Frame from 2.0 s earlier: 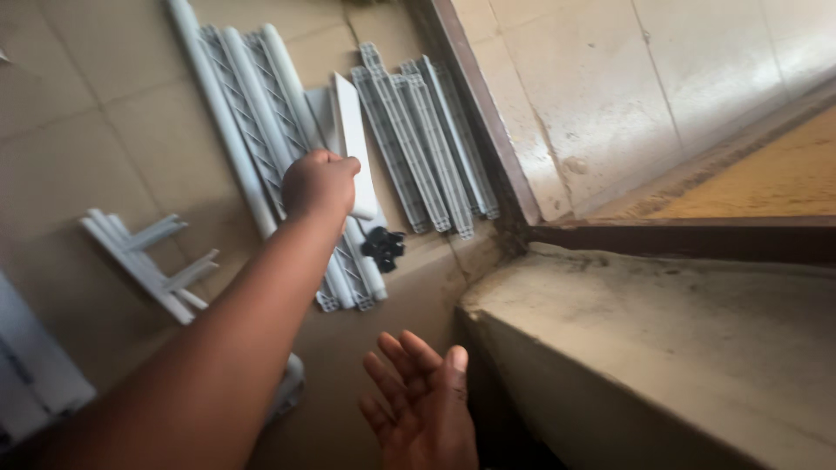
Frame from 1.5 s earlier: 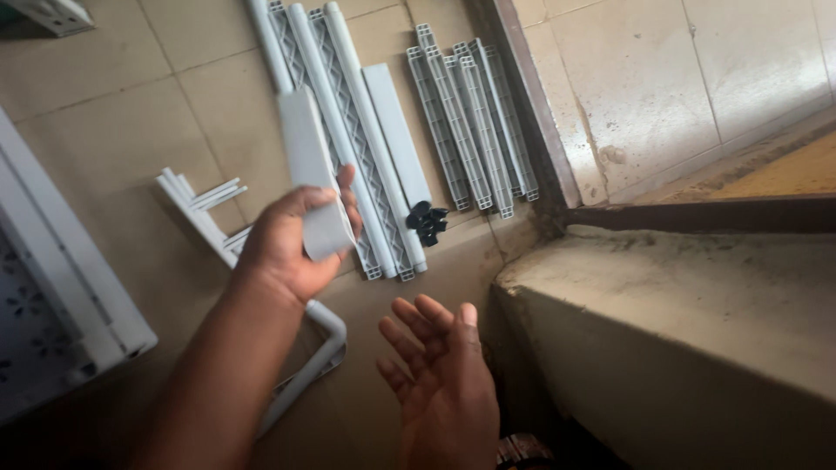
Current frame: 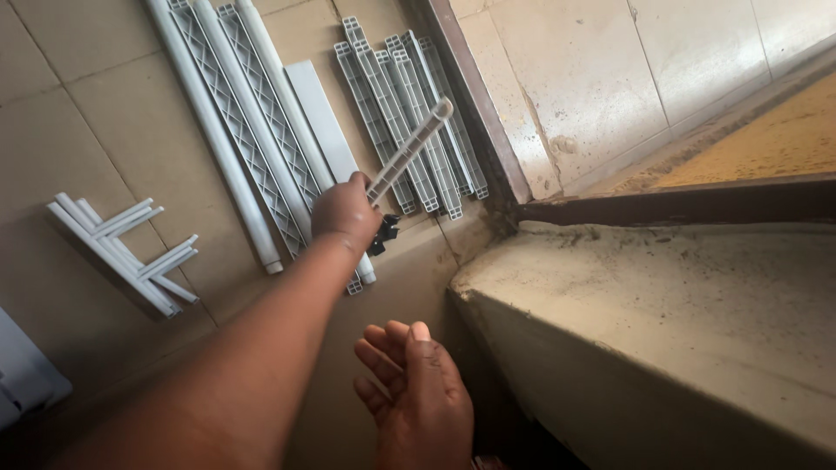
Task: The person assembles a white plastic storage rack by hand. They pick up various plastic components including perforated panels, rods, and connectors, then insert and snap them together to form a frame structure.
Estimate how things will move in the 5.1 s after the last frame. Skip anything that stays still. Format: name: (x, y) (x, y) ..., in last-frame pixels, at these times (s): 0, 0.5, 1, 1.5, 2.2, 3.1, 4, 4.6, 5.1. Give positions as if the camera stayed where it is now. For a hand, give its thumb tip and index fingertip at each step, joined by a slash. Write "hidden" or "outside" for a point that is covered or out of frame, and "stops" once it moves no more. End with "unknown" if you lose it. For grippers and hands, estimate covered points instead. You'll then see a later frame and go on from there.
white plastic base bar with sockets: (398, 163) (296, 190) (277, 282) (202, 239) (202, 232) (232, 215) (271, 237) (265, 227) (298, 227)
black caster wheel: (384, 228) (353, 228) (264, 369) (237, 365) (246, 403) (207, 391) (251, 414) (187, 446) (222, 426)
left hand: (374, 209)/(366, 190) (329, 222)/(340, 217) (271, 332)/(308, 326) (160, 259)/(251, 257) (174, 243)/(237, 251) (208, 245)/(250, 247) (233, 276)/(286, 272) (196, 263)/(261, 331) (243, 258)/(326, 302)
right hand: (428, 317)/(393, 328) (404, 320)/(405, 312) (257, 376)/(288, 312) (273, 355)/(297, 307) (244, 370)/(273, 345) (235, 391)/(264, 352) (242, 378)/(260, 392) (174, 426)/(235, 365) (194, 403)/(274, 378)

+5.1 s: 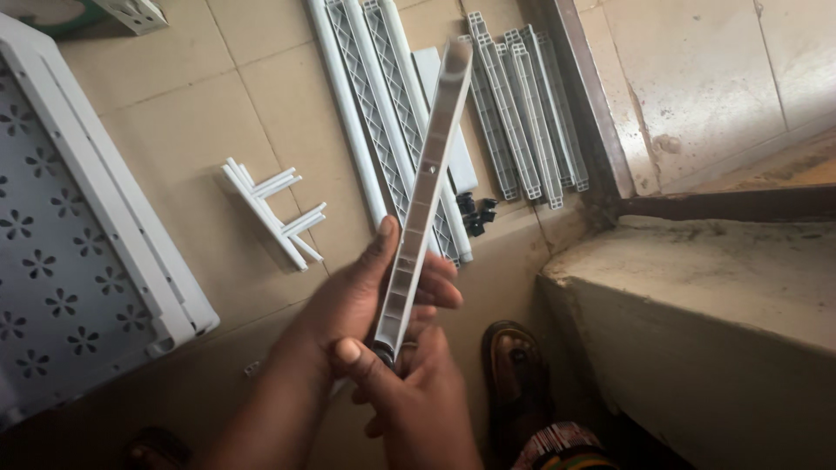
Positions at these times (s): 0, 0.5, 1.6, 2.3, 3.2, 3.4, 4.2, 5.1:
white plastic base bar with sockets: (423, 198) (373, 236) (374, 241) (377, 221) (346, 394) (320, 417) (321, 449) (295, 405)
black caster wheel: (380, 355) (326, 351) hidden (325, 255) hidden hidden hidden hidden
black caster wheel: (487, 210) (487, 210) (488, 210) hidden (428, 310) (400, 321) (359, 382) (378, 334)
left hand: (383, 219)/(437, 269) (419, 167)/(395, 107) (470, 222)/(467, 200) (467, 201)/(467, 204) (404, 306)/(409, 296) (386, 310)/(391, 302) (333, 325)/(356, 309) (359, 294)/(385, 278)
right hand: (339, 339)/(383, 334) (330, 339)/(372, 346) (523, 291)/(506, 279) (527, 293)/(510, 277) (415, 310)/(429, 284) (393, 320)/(404, 297) (378, 359)/(389, 330) (378, 340)/(390, 309)

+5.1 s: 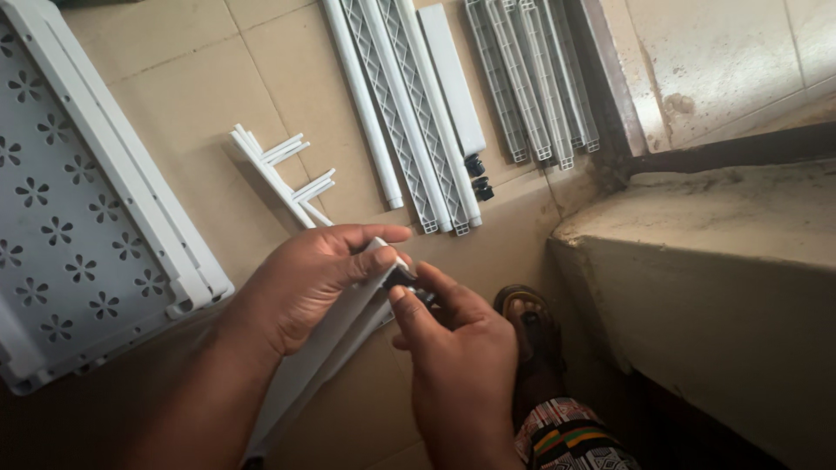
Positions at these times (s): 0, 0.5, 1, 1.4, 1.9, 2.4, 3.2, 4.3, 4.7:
white plastic base bar with sockets: (320, 355) (317, 361) (321, 382) (367, 276) (305, 260) (289, 280) (224, 299) (212, 301) (217, 306)
black caster wheel: hidden hidden hidden hidden (253, 195) (205, 214) (121, 282) (112, 290) (112, 285)
black caster wheel: (401, 281) (390, 290) (386, 300) (390, 302) (299, 361) (300, 378) (271, 367) (255, 365) (261, 372)
long white plastic pole: (361, 86) (361, 86) (361, 86) (361, 86) (361, 86) (361, 86) (361, 86) (371, 100) (332, 108)
left hand: (380, 247)/(403, 238) (377, 231)/(401, 241) (383, 246)/(418, 256) (341, 258)/(325, 237) (308, 311)/(352, 297) (289, 334)/(314, 313) (245, 334)/(274, 299) (226, 326)/(268, 301) (229, 337)/(271, 315)
right hand: (399, 291)/(410, 267) (378, 304)/(382, 270) (363, 306)/(372, 268) (365, 314)/(429, 255) (311, 367)/(344, 325) (368, 336)/(374, 316) (370, 191)/(377, 190) (406, 172)/(407, 157) (335, 187)/(340, 187)

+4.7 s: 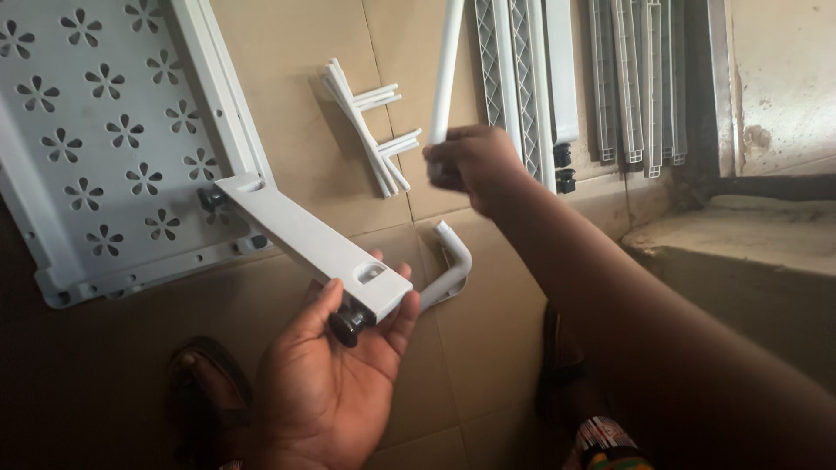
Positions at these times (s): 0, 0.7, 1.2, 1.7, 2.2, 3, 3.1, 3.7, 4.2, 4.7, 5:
white plastic base bar with sockets: (311, 244) (296, 233) (269, 226) (284, 207) (312, 197) (344, 278) (341, 276) (328, 269) (337, 270) (371, 240) (382, 220)
black caster wheel: (209, 197) (169, 156) (113, 130) (135, 54) (194, 30) (287, 150) (310, 155) (289, 143) (295, 124) (339, 111) (353, 92)
black caster wheel: (349, 324) (363, 358) (365, 378) (369, 384) (389, 389) (391, 420) (347, 388) (333, 360) (336, 395) (360, 353) (374, 322)
long white plastic pole: (448, 59) (565, 188) (670, 219) (665, 233) (670, 256) (661, 216) (644, 239) (665, 236) (685, 205) (686, 211) (681, 194)
left hand: (325, 279)/(360, 265) (371, 317)/(367, 268) (376, 329)/(359, 271) (359, 316)/(367, 278) (372, 311)/(385, 269) (392, 329)/(405, 340) (357, 300)/(370, 310) (316, 257)/(353, 290) (288, 273)/(368, 300) (233, 229)/(373, 220) (184, 245)/(290, 240)
right hand: (426, 146)/(426, 148) (511, 275)/(490, 286) (448, 284)/(452, 290) (434, 301)/(426, 307) (428, 305)/(431, 314) (575, 238)/(564, 247) (562, 241)/(553, 252) (546, 238)/(541, 248) (571, 227)/(571, 258) (590, 213)/(592, 237) (598, 193)/(593, 223)

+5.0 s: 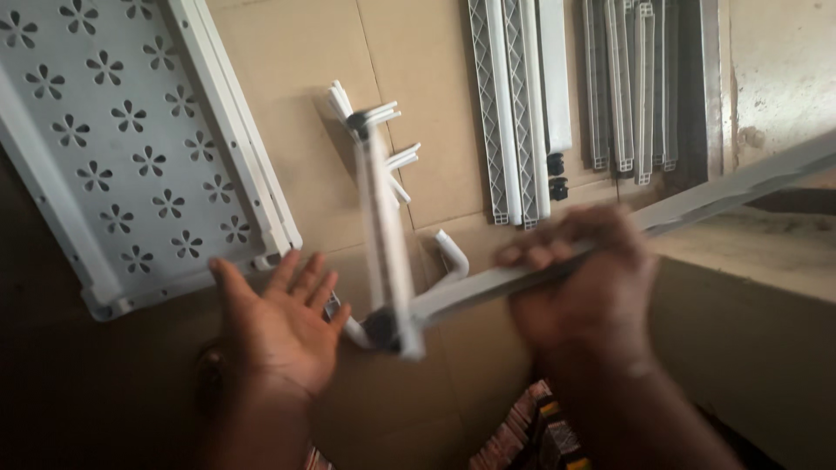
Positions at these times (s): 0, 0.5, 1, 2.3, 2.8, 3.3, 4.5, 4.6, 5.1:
white plastic base bar with sockets: (387, 238) (336, 282) (290, 243) (384, 332) (376, 331) (374, 329) (345, 347) (352, 343) (335, 343)
black caster wheel: (358, 124) (302, 162) (241, 97) (370, 199) (350, 203) (348, 207) (306, 240) (307, 241) (278, 239)
black caster wheel: (381, 329) (331, 373) (320, 391) hidden hidden hidden hidden hidden (374, 456)
long white plastic pole: (647, 222) (607, 222) (559, 268) (624, 376) (563, 357) (563, 347) hidden hidden (594, 363)
long white plastic pole: (487, 98) (487, 98) (487, 98) (487, 98) (487, 98) (485, 85) (470, 135) (476, 119) (476, 232)
left hand: (210, 262)/(302, 249) (320, 240)/(343, 249) (311, 260)/(316, 217) (378, 201)/(381, 164) (351, 207)/(363, 181) (349, 207)/(359, 178) (291, 240)/(337, 208) (293, 239)/(341, 206) (258, 239)/(297, 210)
right hand: (580, 213)/(575, 240) (510, 226)/(510, 248) (540, 249)/(533, 255) (380, 278)/(407, 223) (464, 145)/(461, 150) (464, 116)/(465, 96) (452, 121)/(442, 125) (448, 136)/(443, 138) (435, 222)/(446, 258)

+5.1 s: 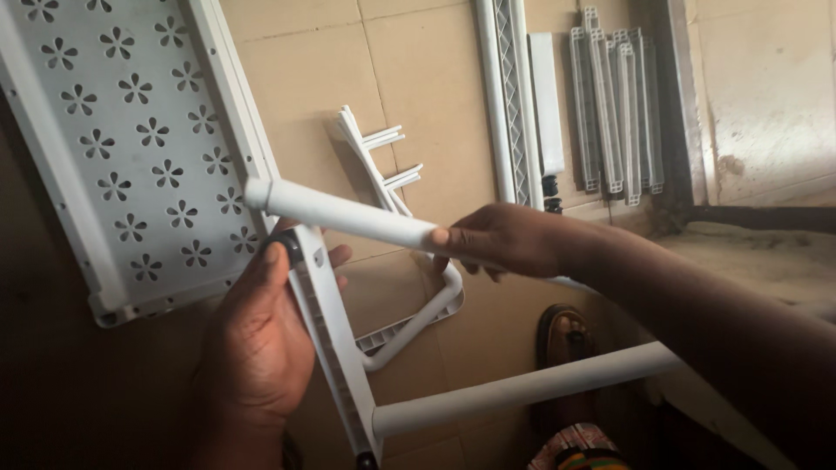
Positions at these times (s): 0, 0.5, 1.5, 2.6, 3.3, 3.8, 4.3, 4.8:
white plastic base bar with sockets: (333, 350) (313, 362) (312, 383) (326, 423) (340, 410) (385, 403) (372, 456) (347, 401)
black caster wheel: (283, 248) (235, 261) (250, 281) (275, 314) (314, 297) (340, 285) (327, 355) (298, 287)
black caster wheel: (367, 462) outside outside hidden hidden hidden hidden hidden
long white plastic pole: (581, 375) (579, 391) (572, 400) (605, 439) (583, 417) (607, 402) (644, 421) (607, 398)
long white plastic pole: (470, 247) (509, 256) (538, 223) (549, 250) (545, 251) (575, 231) (562, 262) (545, 234)
left hand: (266, 247)/(303, 222) (209, 263)/(245, 222) (227, 288)/(256, 251) (230, 296)/(304, 291) (274, 277)/(320, 262) (169, 280)/(276, 252) (325, 272)/(388, 282) (256, 257)/(339, 264)
right hand: (432, 237)/(442, 273) (466, 277)/(447, 243) (458, 260)/(451, 227) (407, 306)/(440, 288) (398, 312)/(439, 293) (442, 297)/(473, 275) (444, 352)/(452, 307) (415, 308)/(452, 283)

